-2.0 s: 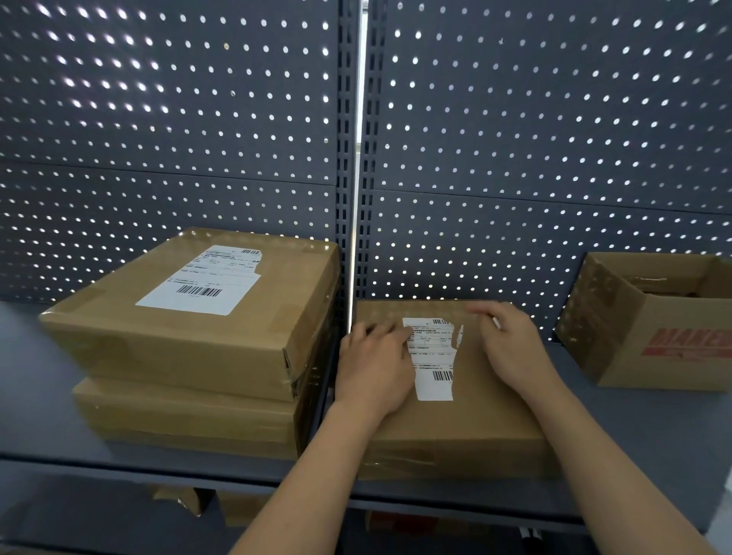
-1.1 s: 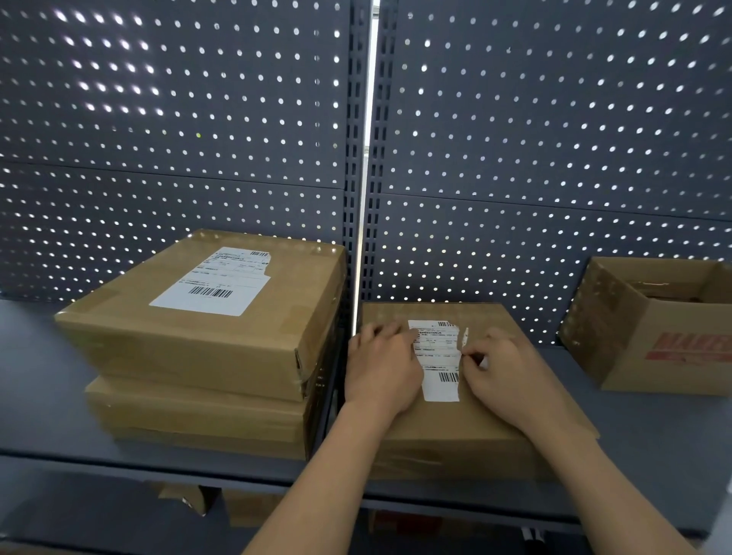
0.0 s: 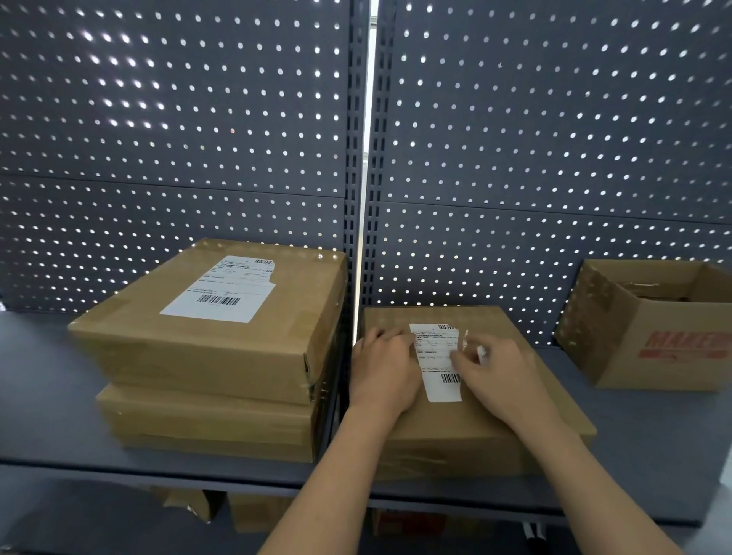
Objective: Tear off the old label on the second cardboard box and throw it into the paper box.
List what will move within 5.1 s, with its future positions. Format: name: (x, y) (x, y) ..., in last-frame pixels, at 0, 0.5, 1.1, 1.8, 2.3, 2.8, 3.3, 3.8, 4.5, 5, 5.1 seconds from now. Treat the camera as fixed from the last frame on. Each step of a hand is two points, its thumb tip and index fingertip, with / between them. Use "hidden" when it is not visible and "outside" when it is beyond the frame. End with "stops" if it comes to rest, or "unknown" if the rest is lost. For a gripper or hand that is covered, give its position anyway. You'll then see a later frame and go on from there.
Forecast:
torn old shipping label: (438, 362) (437, 362) (439, 361) (433, 342) stops
left hand: (404, 350)/(413, 326) (391, 353)/(413, 326) (391, 352)/(412, 327) (403, 347)/(414, 341) (407, 348)/(413, 345) (409, 348)/(411, 341) (411, 349)/(410, 339) (414, 346)/(412, 334) stops
right hand: (458, 350)/(463, 362) (447, 345)/(446, 356) (459, 341)/(452, 348) (496, 323)/(479, 319) (473, 327)/(472, 327) (480, 329)/(471, 328) (484, 334)/(462, 322) (482, 335)/(465, 326) (483, 336)/(468, 331) (488, 328)/(479, 327) (486, 328)/(477, 326)

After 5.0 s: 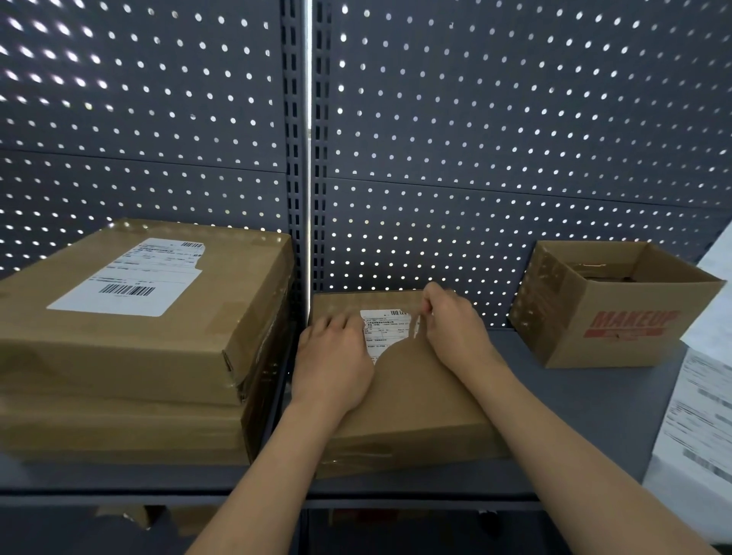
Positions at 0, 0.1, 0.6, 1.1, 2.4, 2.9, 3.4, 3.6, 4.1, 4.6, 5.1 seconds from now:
right hand: (441, 312)/(431, 312) (438, 313)/(429, 311) (432, 313)/(419, 309) (439, 313)/(426, 312) (434, 315)/(425, 317) (423, 312)/(423, 320) (424, 303)/(428, 308) (433, 297)/(418, 299) (423, 297)/(412, 296) (413, 307)/(409, 307) (416, 313)/(404, 309)

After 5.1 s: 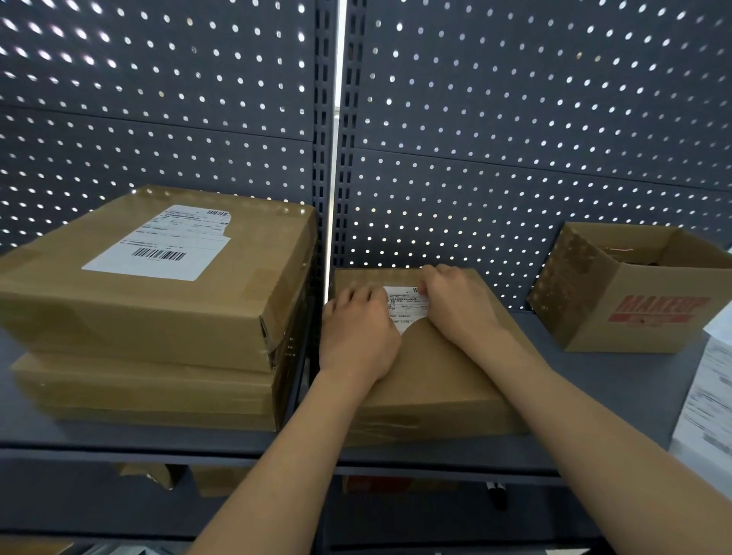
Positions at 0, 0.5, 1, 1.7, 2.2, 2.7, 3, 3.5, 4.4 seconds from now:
left hand: (391, 308)/(384, 293) (387, 309)/(384, 292) (387, 307)/(385, 292) (384, 306)/(384, 294) (381, 306)/(384, 297) (379, 307)/(385, 295) (373, 311)/(384, 293) (384, 307)/(387, 293) (379, 312)/(374, 292)
right hand: (440, 290)/(428, 286) (437, 286)/(433, 284) (434, 286)/(432, 284) (433, 284)/(444, 295) (435, 281)/(431, 291) (431, 287)/(439, 296) (423, 279)/(421, 289) (424, 296)/(432, 265) (426, 275)/(429, 288)

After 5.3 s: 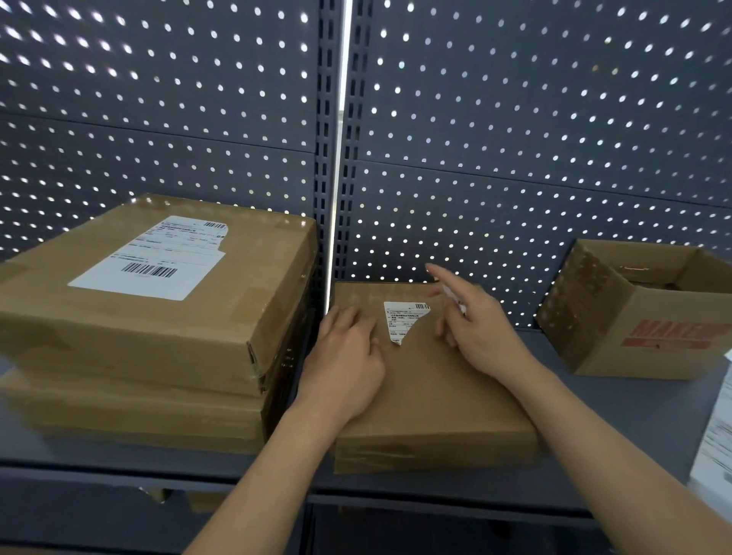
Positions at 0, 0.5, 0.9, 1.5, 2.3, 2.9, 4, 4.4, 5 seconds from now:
torn old shipping label: (404, 318) (402, 319) (403, 318) (402, 316) (400, 313) (459, 278) (534, 304) (532, 309) (544, 297)
left hand: (372, 330)/(375, 309) (373, 330)/(375, 307) (365, 331)/(374, 306) (365, 330)/(374, 302) (366, 330)/(375, 305) (368, 331)/(377, 302) (392, 322)/(403, 306) (395, 323)/(406, 302) (474, 309)/(482, 296)
right hand: (447, 298)/(424, 265) (416, 312)/(422, 329) (390, 361)/(389, 331) (415, 319)/(413, 325) (406, 311)/(400, 317) (488, 273)/(468, 263) (500, 282)/(522, 321) (510, 292)/(494, 292) (553, 282)/(547, 279)

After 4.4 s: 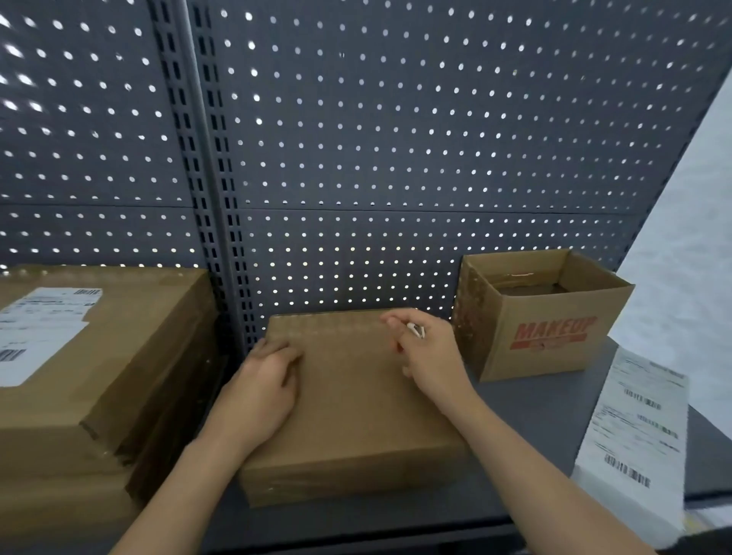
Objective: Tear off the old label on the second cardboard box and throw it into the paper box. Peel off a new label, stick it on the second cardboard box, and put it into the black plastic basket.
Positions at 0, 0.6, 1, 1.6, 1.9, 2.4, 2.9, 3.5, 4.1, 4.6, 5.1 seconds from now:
torn old shipping label: (416, 330) (423, 317) (529, 256) (536, 280) hidden hidden hidden hidden hidden hidden hidden
new white shipping label: (633, 450) (633, 450) (633, 450) (633, 450) (633, 450) (633, 450) (641, 454) (647, 459) (676, 463) (702, 460) (703, 455)
white label backing strip: (627, 494) (627, 494) (627, 494) (627, 494) (627, 494) (627, 494) (614, 513) (622, 523) (653, 535) (670, 533) (675, 523)
left hand: (289, 363)/(303, 339) (359, 339)/(370, 324) (410, 338)/(422, 333) (488, 372)/(495, 374) (503, 374)/(506, 382) (616, 441)/(595, 436) (631, 487)/(613, 431) (624, 471)/(607, 408) (636, 426)/(646, 416) (651, 425)/(643, 401) (634, 480)/(646, 487)
right hand: (392, 317)/(378, 320) (422, 304)/(418, 302) (544, 234)/(553, 213) (529, 255)/(533, 260) (545, 253)/(536, 252) (679, 441)/(696, 438) (670, 486)/(697, 473) (681, 496)/(693, 486) (727, 509)/(720, 495) outside/(727, 486) outside

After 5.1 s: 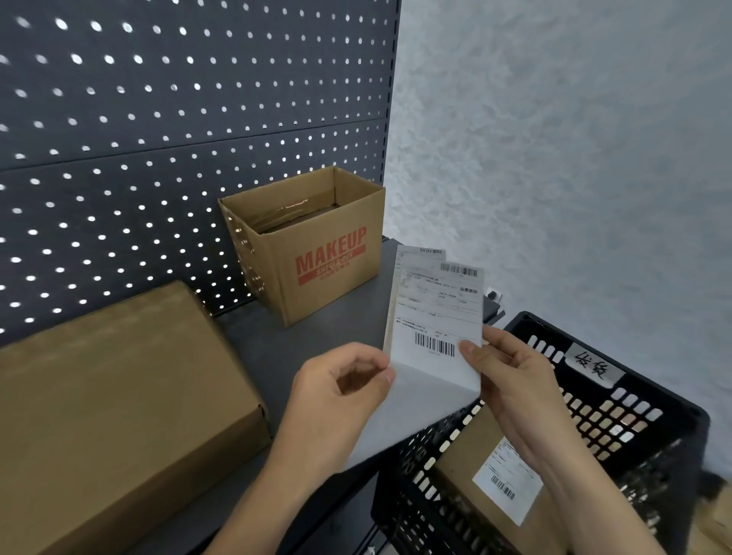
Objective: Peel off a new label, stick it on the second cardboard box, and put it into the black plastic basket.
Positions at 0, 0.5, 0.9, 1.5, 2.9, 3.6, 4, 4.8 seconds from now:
new white shipping label: (437, 323) (436, 320) (435, 320) (437, 316) (464, 264) (489, 192) (430, 269) (270, 288)
white label backing strip: (426, 389) (422, 387) (417, 400) (418, 395) (402, 368) (392, 374) (428, 370) (428, 370)
left hand: (392, 372)/(399, 375) (396, 364)/(407, 359) (403, 366)/(420, 361) (413, 359)/(419, 367) (361, 379)/(358, 392) (360, 359)/(352, 377) (358, 274)/(384, 294) (219, 305)/(234, 307)
right hand: (464, 345)/(461, 324) (443, 350)/(441, 340) (414, 366)/(411, 363) (423, 358)/(418, 365) (503, 192)/(491, 199) (543, 149)/(525, 158) (439, 237)/(433, 240) (284, 311)/(291, 300)

